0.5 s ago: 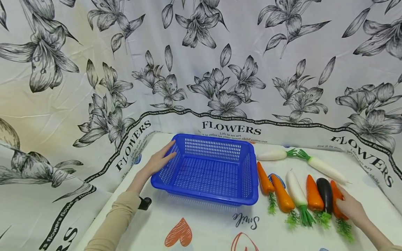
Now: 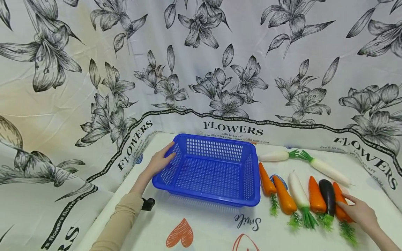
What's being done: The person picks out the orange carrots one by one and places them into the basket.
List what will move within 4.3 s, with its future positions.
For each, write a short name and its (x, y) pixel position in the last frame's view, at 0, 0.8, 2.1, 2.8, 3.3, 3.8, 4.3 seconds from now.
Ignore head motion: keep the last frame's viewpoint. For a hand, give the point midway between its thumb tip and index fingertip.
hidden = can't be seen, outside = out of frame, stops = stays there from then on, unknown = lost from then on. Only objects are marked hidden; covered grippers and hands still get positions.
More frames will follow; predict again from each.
orange carrot with green leaves: (343, 204) (344, 203) hidden (304, 174) (288, 170) (274, 167) (263, 163)

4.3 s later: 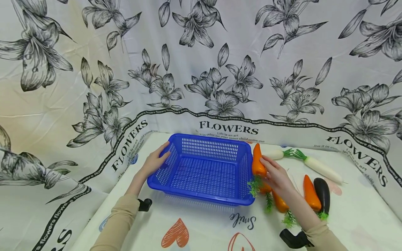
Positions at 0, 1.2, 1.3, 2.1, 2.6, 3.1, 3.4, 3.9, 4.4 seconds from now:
orange carrot with green leaves: (258, 162) (229, 163) (227, 163) (218, 167) (216, 172) (217, 176) (216, 174) (211, 171) (213, 171)
right hand: (259, 157) (230, 159) (228, 159) (218, 164) (216, 168) (215, 173) (213, 174) stops

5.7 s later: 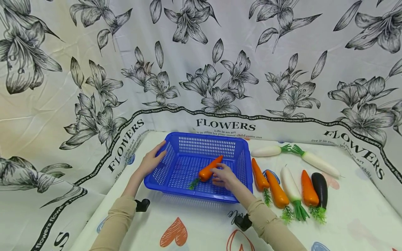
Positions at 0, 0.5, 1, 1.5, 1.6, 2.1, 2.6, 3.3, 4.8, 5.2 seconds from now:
right hand: (210, 168) (211, 167) (213, 166) (214, 168) (214, 168) (219, 169) (224, 168) (235, 165) (262, 162) (261, 167)

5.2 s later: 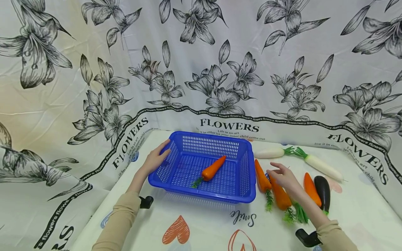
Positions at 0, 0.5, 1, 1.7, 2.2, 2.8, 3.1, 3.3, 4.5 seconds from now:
right hand: (265, 168) (261, 172) (254, 176) (252, 176) (252, 176) (252, 177) (252, 177) (252, 177) (257, 173)

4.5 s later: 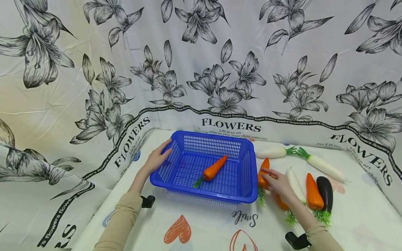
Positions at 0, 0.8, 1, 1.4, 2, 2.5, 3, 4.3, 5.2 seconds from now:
orange carrot with green leaves: (264, 175) (274, 166) (276, 163) (276, 163) (269, 162) (263, 160) (255, 160) (238, 161) (229, 162)
right hand: (259, 173) (272, 163) (274, 160) (273, 159) (268, 157) (262, 156) (254, 156) (236, 157) (225, 160)

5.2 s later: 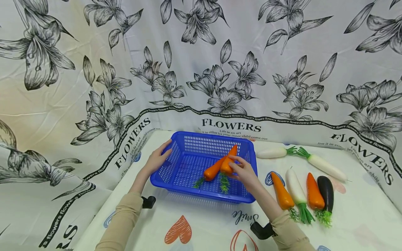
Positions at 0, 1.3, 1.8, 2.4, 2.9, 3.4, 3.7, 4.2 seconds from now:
orange carrot with green leaves: (214, 169) (214, 169) (211, 168) (205, 168) (200, 167) stops
orange carrot with green leaves: (229, 162) (222, 172) (220, 173) (217, 172) stops
right hand: (225, 160) (216, 171) (214, 175) (211, 176) (210, 176) (210, 175) (211, 173) (216, 166)

